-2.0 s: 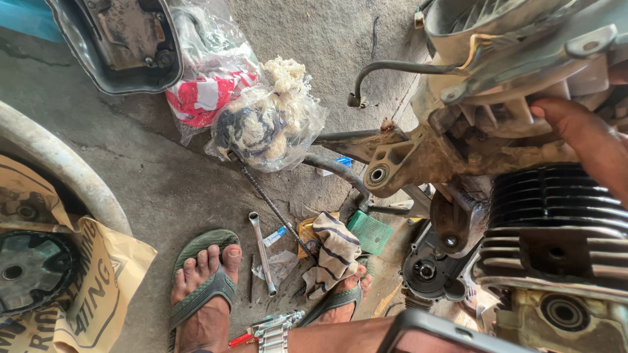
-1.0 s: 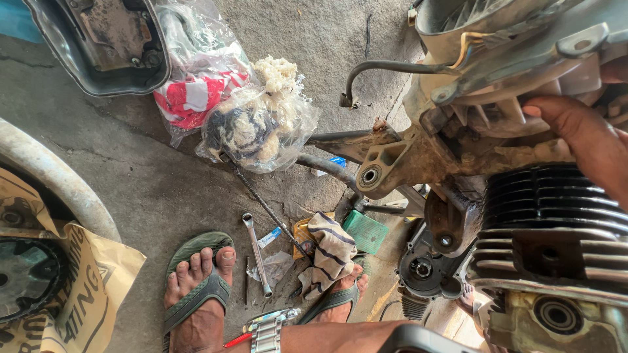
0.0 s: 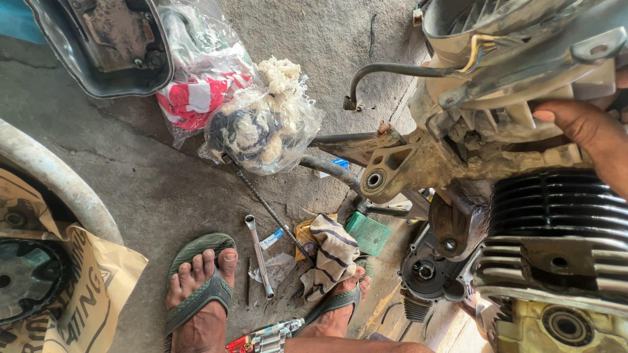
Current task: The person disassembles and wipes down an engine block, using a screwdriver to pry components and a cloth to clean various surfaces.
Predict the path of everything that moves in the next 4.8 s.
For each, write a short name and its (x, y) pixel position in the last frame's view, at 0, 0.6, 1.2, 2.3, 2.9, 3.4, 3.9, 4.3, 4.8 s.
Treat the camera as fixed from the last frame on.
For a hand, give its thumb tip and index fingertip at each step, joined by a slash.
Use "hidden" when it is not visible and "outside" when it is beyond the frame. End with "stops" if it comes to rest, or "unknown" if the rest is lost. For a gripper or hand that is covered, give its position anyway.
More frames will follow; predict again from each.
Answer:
engine cooling fan: (530, 116) (532, 111) (530, 117) (529, 116) (527, 117) (524, 115) outside outside outside
left hand: (223, 264)/(203, 260) (222, 262)/(206, 264) (224, 264)/(208, 265) (217, 279)/(200, 257) (222, 266)/(201, 253) (217, 274)/(198, 257) (269, 283)/(267, 239) outside outside
right hand: (537, 110)/(528, 107) (538, 107)/(534, 105) (533, 111)/(531, 102) (541, 110)/(534, 107) (527, 106)/(524, 106) (522, 114)/(528, 117) (552, 251)/(561, 224) (540, 347)/(561, 312) outside/(602, 351)

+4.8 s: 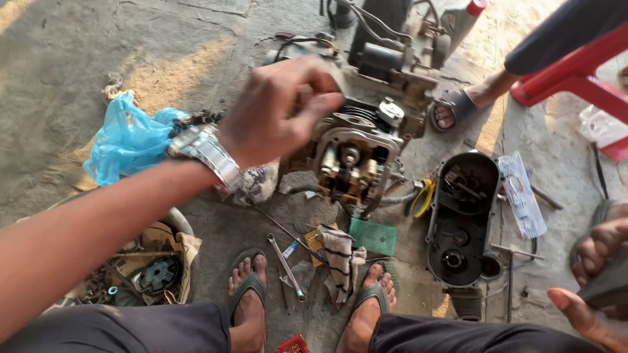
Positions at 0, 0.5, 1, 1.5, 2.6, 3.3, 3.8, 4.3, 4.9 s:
dark smartphone: (608, 289) (600, 337) hidden hidden (609, 324) hidden hidden hidden hidden
striped cloth rag: (339, 261) (339, 261) (339, 261) (339, 261) (339, 261) (326, 247) (325, 233) stops
engine cooling fan: (274, 79) (295, 61) (295, 59) (294, 57) (288, 59) (293, 52) hidden hidden (279, 45)
left hand: (337, 97)/(330, 95) (264, 50)/(281, 31) (269, 51)/(286, 32) (268, 51)/(283, 33) (260, 47)/(275, 31) (266, 47)/(283, 22) unknown
right hand: (548, 295)/(585, 251) (573, 325)/(609, 299) (578, 317)/(591, 302) (591, 318)/(592, 310) (623, 330)/(623, 309) (338, 281)/(335, 255) (402, 279)/(399, 263) (431, 343)/(433, 339) (437, 321)/(437, 310)

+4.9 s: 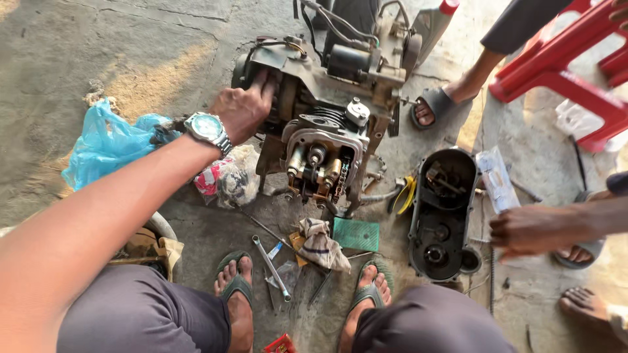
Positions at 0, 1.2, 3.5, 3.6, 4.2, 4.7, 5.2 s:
left hand: (259, 91)/(265, 83) (268, 90)/(263, 95) (261, 97)/(267, 84) (260, 96)/(268, 83) (262, 95)/(268, 82) (252, 93)/(255, 93) (260, 95)/(270, 82)
right hand: (420, 300)/(421, 292) (384, 64)/(370, 50) (374, 39)/(377, 64) (377, 46)/(369, 73) (391, 66)/(392, 74) unknown

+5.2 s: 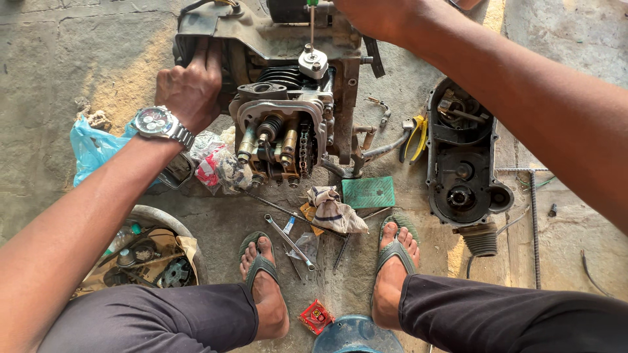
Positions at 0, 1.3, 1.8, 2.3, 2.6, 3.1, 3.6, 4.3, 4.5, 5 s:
green-handled screwdriver: (312, 8) hidden (336, 187) (326, 178) (326, 169) (326, 167) (310, 159) (298, 138) (291, 124) (271, 129)
engine cooling fan: (230, 62) (235, 58) (235, 54) (238, 63) (238, 63) (237, 64) (237, 66) (244, 63) (241, 57) (243, 63)
left hand: (204, 72)/(209, 53) (203, 71)/(211, 67) (208, 78)/(211, 48) (209, 70)/(211, 65) (216, 73)/(211, 77) (214, 71)/(209, 75) (203, 68)/(209, 62) (198, 60)/(209, 71) (203, 62)/(213, 72) (208, 62)/(215, 84)
right hand: outside/(345, 1) (380, 198)/(354, 183) (358, 217)/(350, 187) (344, 208)/(336, 183) (342, 192)/(334, 171) (349, 179)/(344, 163) (319, 176)/(328, 160) (314, 153)/(316, 127) (327, 124)/(310, 116) (290, 126)/(280, 116)

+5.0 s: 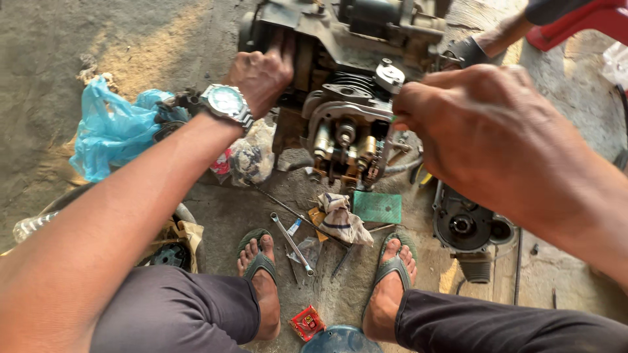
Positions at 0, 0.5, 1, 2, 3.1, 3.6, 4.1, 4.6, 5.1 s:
green-handled screwdriver: (394, 120) (391, 122) (397, 143) (403, 142) (458, 30) (413, 27) (408, 26) stops
left hand: (265, 51)/(266, 73) (270, 54)/(275, 71) (272, 55)/(272, 77) (268, 54)/(269, 73) (270, 60)/(272, 80) (264, 53)/(268, 76) (271, 63)/(269, 72) stops
right hand: (416, 120)/(406, 109) (409, 123)/(408, 117) (407, 153)/(415, 141) (417, 165)/(422, 145) (467, 25)/(471, 19) (413, 5)/outside (398, 7)/(420, 16) (408, 10)/(418, 1) (413, 6)/outside

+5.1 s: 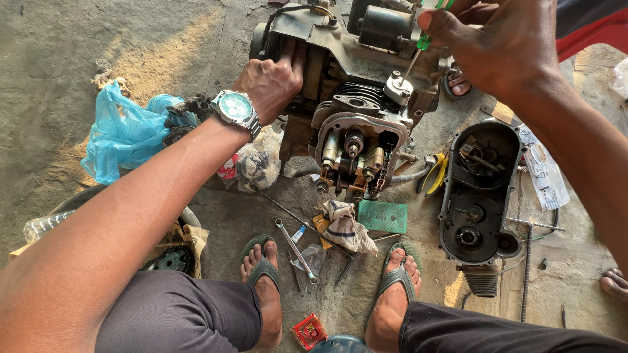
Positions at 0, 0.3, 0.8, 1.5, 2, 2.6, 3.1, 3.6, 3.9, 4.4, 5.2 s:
green-handled screwdriver: (424, 41) (422, 41) (422, 41) (421, 40) (422, 42) (467, 49) (418, 157) (411, 155) (415, 141) (414, 139) (428, 136)
left hand: (284, 71)/(282, 80) (283, 70)/(282, 81) (280, 73)/(281, 74) (284, 71)/(280, 76) (282, 70)/(280, 78) (279, 67)/(280, 83) (276, 60)/(277, 73) (283, 62)/(285, 74) (285, 67)/(284, 72) (276, 62)/(273, 71) (278, 64)/(269, 79)
right hand: (430, 19)/(440, 9) (427, 17)/(438, 6) (426, 18)/(432, 8) (424, 22)/(425, 28) (426, 21)/(424, 26) (475, 66)/(484, 50) (428, 166)/(434, 155) (416, 171)/(423, 148) (422, 143)/(425, 125) (425, 132)/(422, 129) (414, 137)/(416, 136)

